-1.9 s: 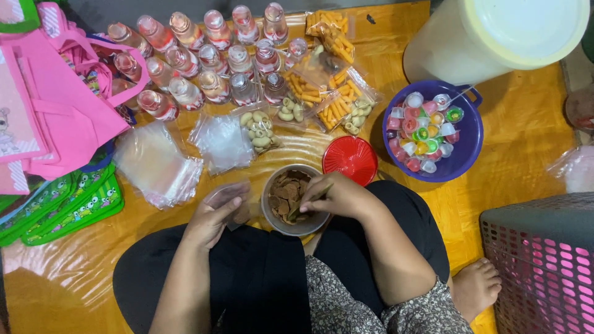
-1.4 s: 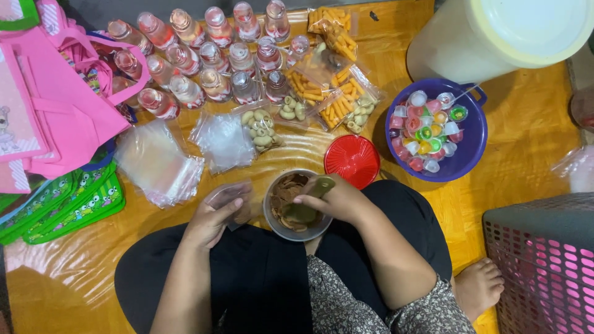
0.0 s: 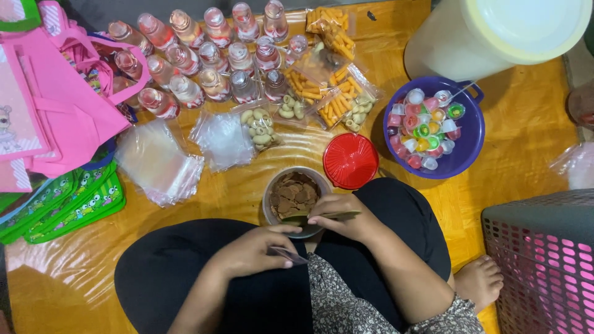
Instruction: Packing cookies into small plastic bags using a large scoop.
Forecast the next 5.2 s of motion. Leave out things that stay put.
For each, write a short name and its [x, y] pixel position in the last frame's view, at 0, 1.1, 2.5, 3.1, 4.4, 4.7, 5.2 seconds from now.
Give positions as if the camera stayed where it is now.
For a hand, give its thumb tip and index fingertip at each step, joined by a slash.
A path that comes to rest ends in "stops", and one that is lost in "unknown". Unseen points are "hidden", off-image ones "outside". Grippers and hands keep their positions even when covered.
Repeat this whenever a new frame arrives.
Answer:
olive green plastic scoop: [318, 218] [322, 212] [314, 243] [309, 198] [313, 220] [293, 214] [299, 202]
small clear zip bag: [286, 254] [297, 252] [262, 227] [246, 216] [256, 228] [256, 224] [258, 213]
left hand: [289, 265]/[294, 260] [296, 261]/[300, 256] [277, 238]/[273, 214] [259, 221]/[251, 207] [263, 224]/[266, 214] [263, 219]/[268, 213] [253, 203]/[254, 196]
right hand: [313, 223]/[312, 219] [315, 217]/[313, 213] [299, 247]/[297, 244] [296, 190]/[298, 192] [305, 222]/[291, 213] [270, 227]/[271, 209] [280, 209]/[279, 199]

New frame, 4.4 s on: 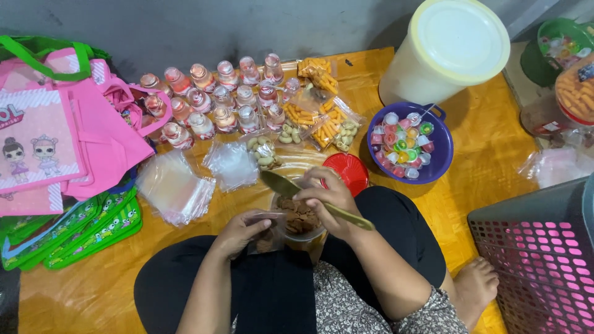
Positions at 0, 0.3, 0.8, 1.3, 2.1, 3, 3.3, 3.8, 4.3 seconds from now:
olive green plastic scoop: [314, 200] [297, 206] [301, 200] [299, 201] [306, 198] stops
small clear zip bag: [265, 230] [265, 221] [266, 215] [266, 216] [273, 213] [281, 215] [275, 214] [269, 214] [281, 211]
left hand: [271, 226]/[273, 218] [270, 219]/[274, 215] [261, 208]/[261, 203] [263, 210]/[264, 206] [266, 207]/[267, 202] [278, 214]/[280, 209] [272, 211]/[274, 208] [262, 210]/[264, 206] [277, 212]/[278, 207]
right hand: [307, 200]/[295, 198] [278, 217]/[277, 204] [285, 206]/[284, 199] [277, 209]/[279, 203] [303, 206]/[290, 196] [300, 211]/[292, 204] [302, 212]/[290, 202] [304, 207]/[297, 199] [296, 206]/[291, 200]

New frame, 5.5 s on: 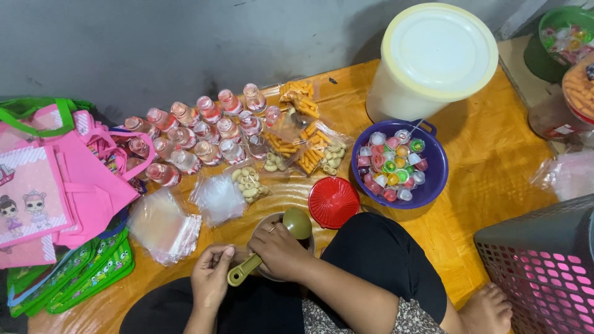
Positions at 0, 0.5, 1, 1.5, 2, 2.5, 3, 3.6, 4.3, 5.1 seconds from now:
olive green plastic scoop: [268, 249] [271, 247] [285, 232] [355, 190] [350, 187] [326, 177] [319, 172] [320, 176] [317, 175] [315, 174]
small clear zip bag: [240, 258] [233, 258] [243, 250] [291, 150] [290, 128] stops
left hand: [231, 252]/[232, 251] [216, 252]/[216, 250] [239, 247]/[233, 226] [277, 152]/[272, 150] [192, 200]/[186, 196] [227, 217]/[225, 211] [199, 209]/[193, 205] [158, 243]/[149, 247] [191, 226]/[179, 218] [216, 230]/[214, 222]
right hand: [254, 258]/[254, 249] [262, 259]/[256, 250] [276, 239]/[272, 237] [345, 170]/[344, 168] [364, 169]/[341, 166] [350, 169]/[328, 171] [332, 172]/[321, 173] [324, 176]/[322, 175] [321, 176]/[318, 177] [320, 175]/[316, 176]

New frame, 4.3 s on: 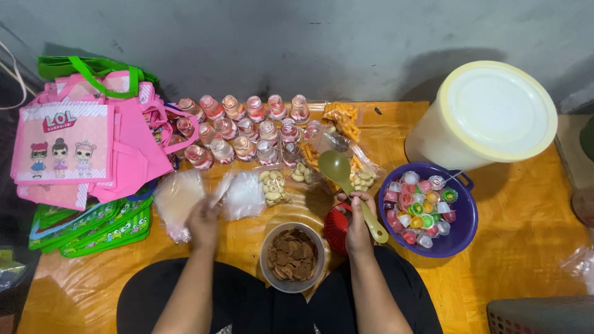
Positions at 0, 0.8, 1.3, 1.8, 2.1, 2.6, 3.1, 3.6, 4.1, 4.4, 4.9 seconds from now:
olive green plastic scoop: [353, 194] [351, 192] [342, 193] [339, 194] [338, 193] [338, 195] [338, 194] [338, 195] [327, 198] [302, 226] [295, 238]
small clear zip bag: hidden hidden hidden hidden hidden hidden hidden [231, 200] [276, 220] [282, 249] [282, 280]
left hand: [217, 209]/[208, 199] [236, 219]/[236, 210] [240, 219]/[234, 201] [233, 205]/[223, 192] [248, 202]/[233, 199] [262, 192]/[233, 183] [247, 199]/[225, 189] [230, 199]/[228, 199] [280, 222]/[269, 213] [281, 238]/[282, 234] [295, 267]/[297, 247]
right hand: [357, 196]/[353, 195] [356, 195]/[351, 195] [357, 196]/[344, 193] [350, 194]/[339, 194] [349, 194]/[339, 194] [351, 198]/[339, 196] [350, 197]/[340, 194] [351, 195]/[339, 195] [306, 223]/[323, 217] [296, 255]/[310, 247] [289, 257]/[296, 255]

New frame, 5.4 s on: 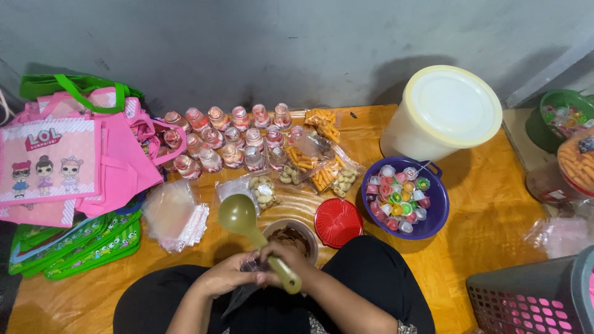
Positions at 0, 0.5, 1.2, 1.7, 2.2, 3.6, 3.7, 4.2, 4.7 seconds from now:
olive green plastic scoop: [260, 242] [325, 220] [300, 239] [302, 223] [295, 210] [299, 217] [305, 209] [286, 244] [303, 230]
small clear zip bag: [247, 282] [225, 256] [239, 262] [248, 267] [242, 258] [238, 267] [234, 264] [225, 256] [235, 258]
round clear tub of brown cookies: [289, 247] [289, 247] [289, 247] [279, 253] [268, 236] [271, 248] stops
left hand: [264, 278]/[267, 271] [239, 250]/[237, 236] [256, 258]/[250, 240] [260, 263]/[262, 248] [256, 257]/[253, 243] [247, 257]/[253, 247] [244, 253]/[248, 243] [244, 250]/[229, 233] [254, 261]/[239, 238]
right hand: [258, 282]/[265, 264] [332, 232]/[327, 215] [301, 245]/[294, 239] [301, 245]/[299, 241] [291, 230]/[289, 228] [292, 222]/[293, 213] [301, 214]/[301, 204] [289, 246]/[283, 241] [312, 216]/[303, 238]

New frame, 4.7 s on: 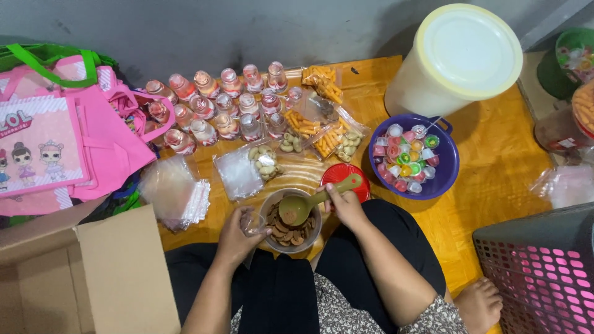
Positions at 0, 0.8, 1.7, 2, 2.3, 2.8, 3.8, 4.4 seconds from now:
olive green plastic scoop: [319, 198] [319, 208] [321, 196] [311, 200] [312, 204] [302, 211] [324, 198] [307, 220]
small clear zip bag: [251, 231] [250, 224] [255, 225] [258, 213] [255, 216] [243, 220] [250, 217] [256, 221]
left hand: [271, 233]/[253, 210] [268, 224]/[247, 204] [269, 228]/[249, 207] [275, 220]/[251, 201] [275, 219]/[251, 200] [264, 212]/[243, 200] [263, 225]/[248, 204] [271, 226]/[248, 208]
right hand: [328, 183]/[320, 206] [321, 207]/[312, 202] [333, 183]/[319, 192] [317, 195]/[303, 193] [317, 207]/[303, 199] [307, 213]/[301, 209] [334, 182]/[323, 199] [304, 226]/[311, 233]

